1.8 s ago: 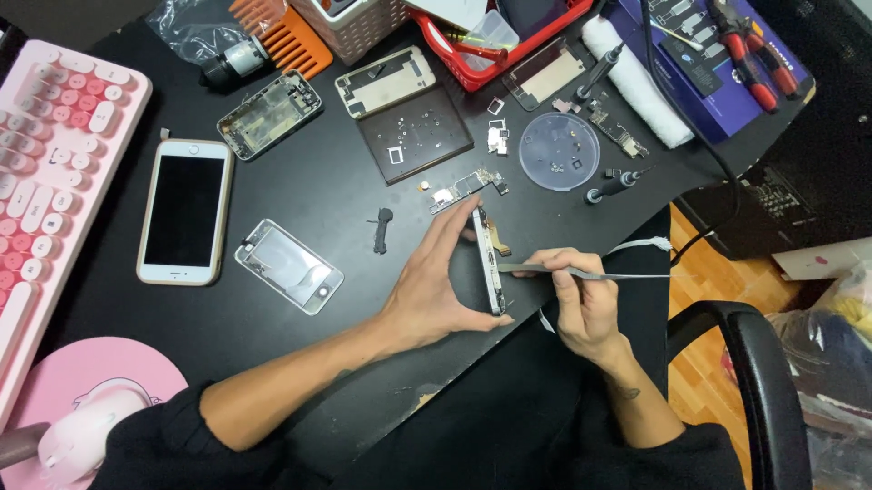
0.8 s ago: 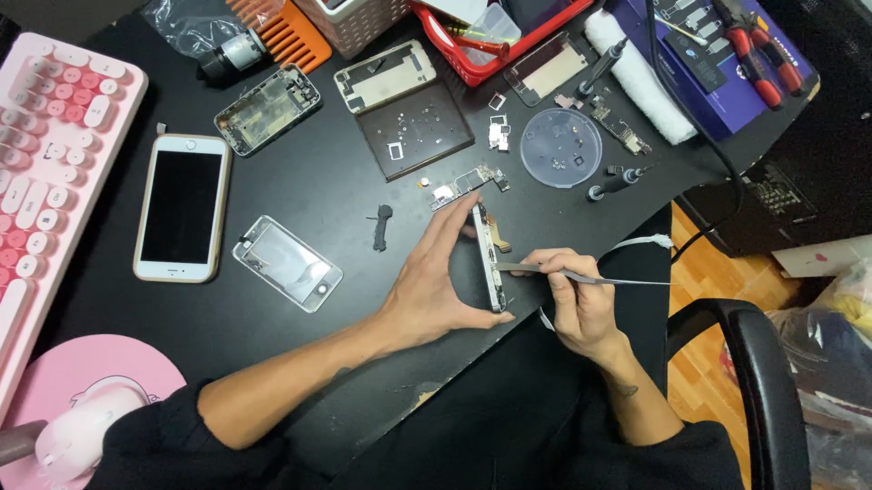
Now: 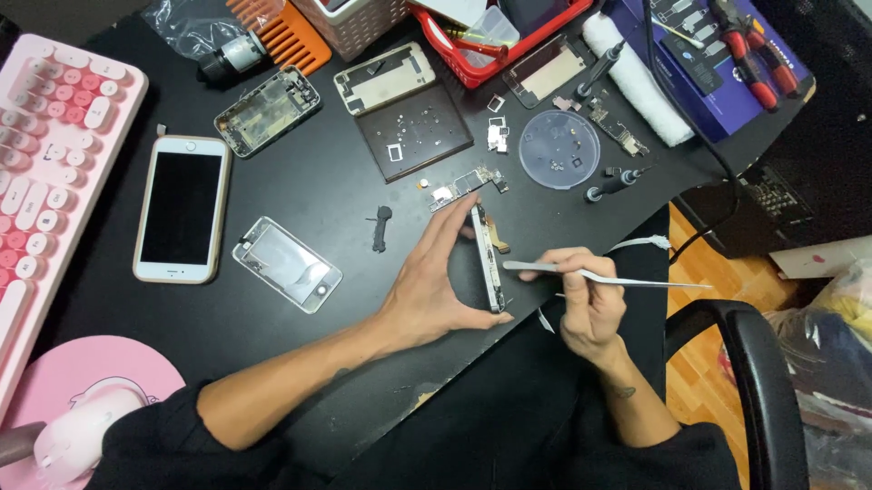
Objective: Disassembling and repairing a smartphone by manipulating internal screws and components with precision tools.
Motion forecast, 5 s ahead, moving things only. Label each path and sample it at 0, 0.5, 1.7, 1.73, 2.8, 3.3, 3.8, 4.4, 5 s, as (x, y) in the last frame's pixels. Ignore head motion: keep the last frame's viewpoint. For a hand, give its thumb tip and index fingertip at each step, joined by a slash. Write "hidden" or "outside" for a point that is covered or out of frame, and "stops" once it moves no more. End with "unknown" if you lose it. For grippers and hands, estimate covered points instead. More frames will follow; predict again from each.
long metal tweezers: (602, 279) hidden (644, 117) stops
silver precision screwdriver: (613, 184) (613, 184) (613, 184) (613, 184) (625, 151) (617, 153) (621, 153) stops
right hand: (569, 269)/(555, 270) (752, 122)/(755, 120) (605, 192)/(626, 154) (603, 188)/(619, 162) (599, 149)/(605, 140) (591, 154)/(598, 143) (595, 152)/(600, 141) (606, 146)/(608, 140) (599, 148)/(605, 139)

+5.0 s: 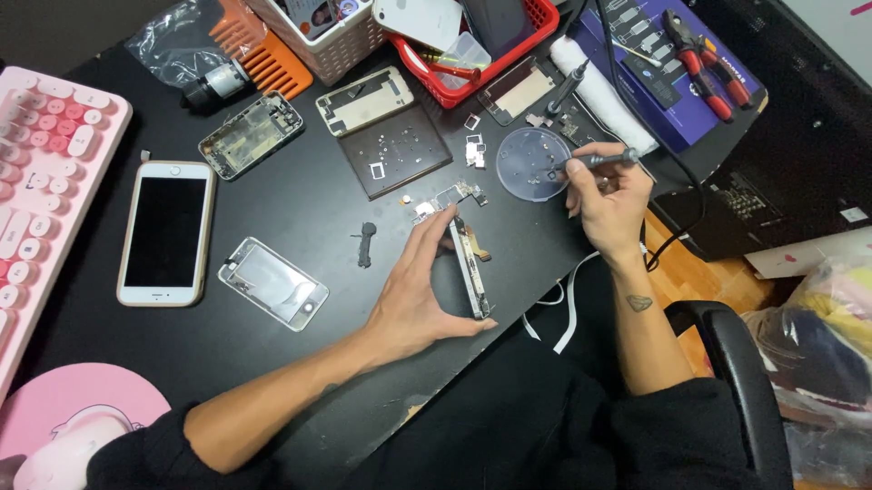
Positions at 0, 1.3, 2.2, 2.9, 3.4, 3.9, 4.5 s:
silver precision screwdriver: (595, 162) (609, 179) (610, 182) (593, 172) (604, 192) (558, 244) (539, 250)
left hand: (493, 330)/(451, 205) (493, 331)/(450, 206) (494, 333)/(451, 208) (493, 332)/(451, 208) (493, 332)/(457, 210) (496, 333)/(481, 244) (494, 328)/(485, 253)
right hand: (571, 160)/(576, 151) (610, 168)/(573, 175) (630, 156)/(592, 154) (606, 138)/(563, 170) (564, 180)/(563, 184) (515, 247)/(528, 239) (494, 258)/(509, 249)

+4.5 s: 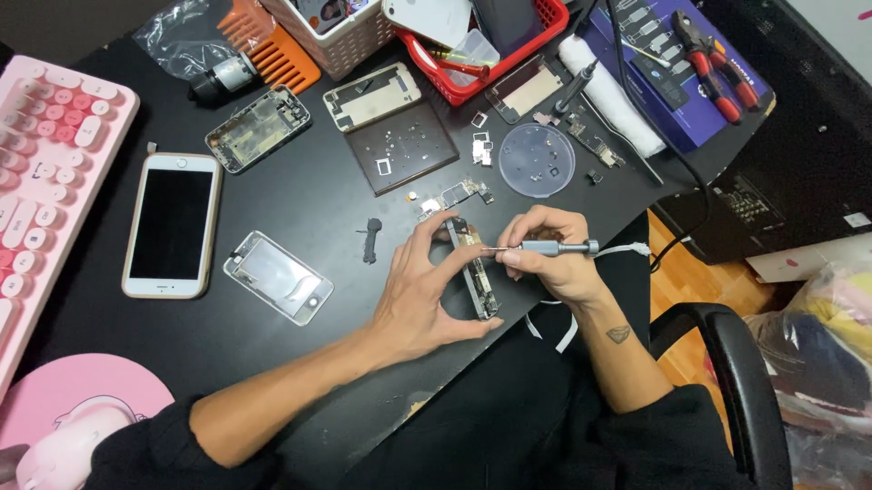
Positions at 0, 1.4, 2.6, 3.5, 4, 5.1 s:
silver precision screwdriver: (544, 248) (533, 281) (535, 249) (568, 232) (565, 231) (539, 264)
left hand: (498, 325)/(490, 250) (497, 327)/(484, 247) (495, 323)/(482, 249) (486, 323)/(466, 223) (497, 327)/(466, 218) (482, 283)/(485, 275)
right hand: (499, 255)/(513, 246) (489, 259)/(480, 246) (535, 210)/(482, 238) (541, 218)/(534, 222) (537, 221)/(536, 221) (495, 266)/(507, 270)

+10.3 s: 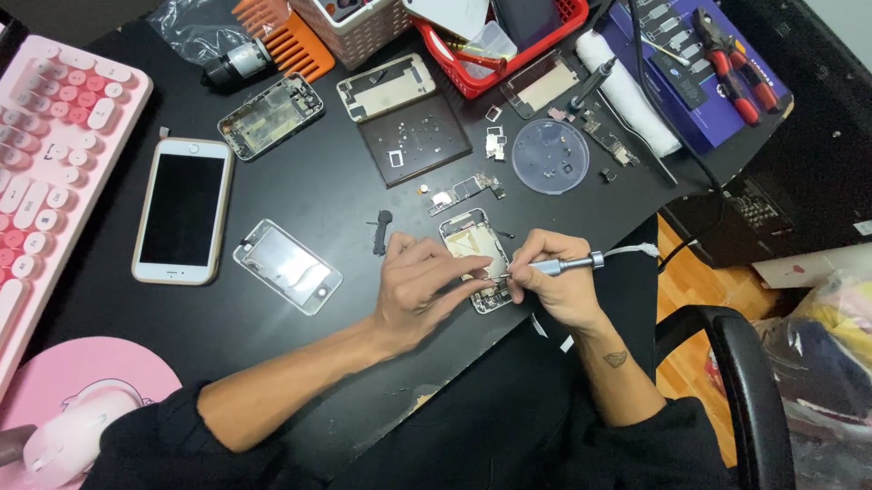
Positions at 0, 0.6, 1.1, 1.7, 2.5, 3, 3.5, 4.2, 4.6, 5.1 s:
silver precision screwdriver: (549, 267) (558, 264) (566, 240) (577, 217) (550, 228) (525, 244) (519, 247) (522, 246) (520, 246) (514, 253)
left hand: (486, 280)/(487, 262) (495, 290)/(490, 251) (504, 332)/(467, 206) (493, 320)/(460, 214) (501, 320)/(473, 222) (505, 321)/(472, 224) (505, 323)/(471, 227) stops
right hand: (505, 270)/(510, 273) (522, 261)/(516, 270) (586, 236)/(568, 221) (579, 212)/(563, 206) (546, 222)/(555, 175) (504, 250)/(547, 200) (501, 250)/(539, 206) (504, 249)/(541, 207) (502, 250)/(536, 209) (498, 258)/(531, 220)

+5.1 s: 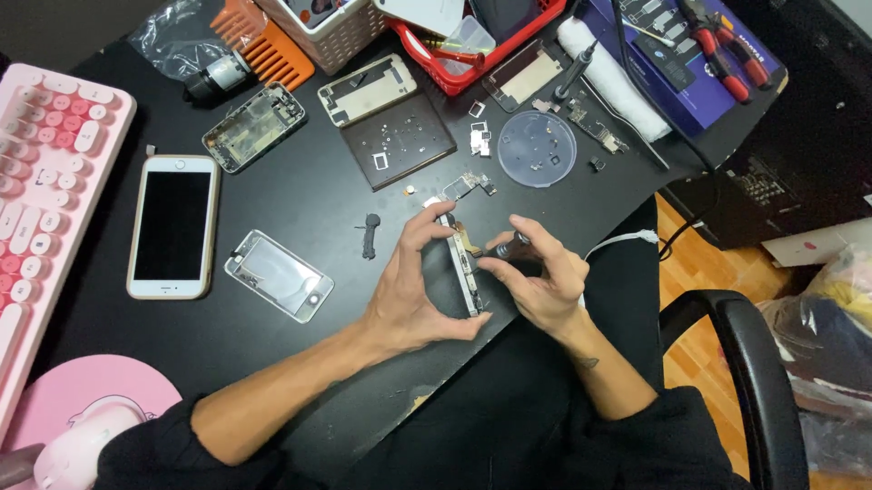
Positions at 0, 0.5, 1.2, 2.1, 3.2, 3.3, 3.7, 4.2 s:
silver precision screwdriver: (501, 249) (490, 252) (474, 260) stops
right hand: (486, 254)/(515, 215) (477, 255)/(498, 220) (472, 266)/(467, 243) (474, 260)/(464, 249) (484, 266)/(466, 257) (484, 269)/(464, 267) (478, 272)/(462, 266) (481, 266)/(463, 255)

